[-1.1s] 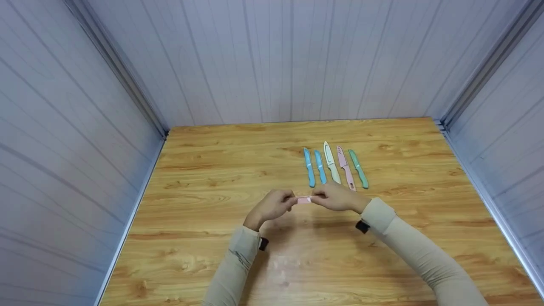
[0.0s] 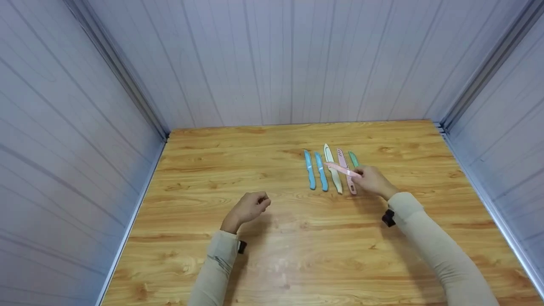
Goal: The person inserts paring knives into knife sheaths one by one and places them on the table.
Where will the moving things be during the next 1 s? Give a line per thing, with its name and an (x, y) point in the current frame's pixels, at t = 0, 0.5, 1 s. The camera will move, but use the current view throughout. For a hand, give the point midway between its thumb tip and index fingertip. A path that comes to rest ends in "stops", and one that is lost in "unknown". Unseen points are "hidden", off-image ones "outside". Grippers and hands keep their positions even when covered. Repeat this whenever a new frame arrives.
small pink sheathed paring knife: (347, 172) (364, 162) (373, 161)
left hand: (266, 202) (258, 205) (253, 207)
right hand: (348, 175) (364, 164) (374, 164)

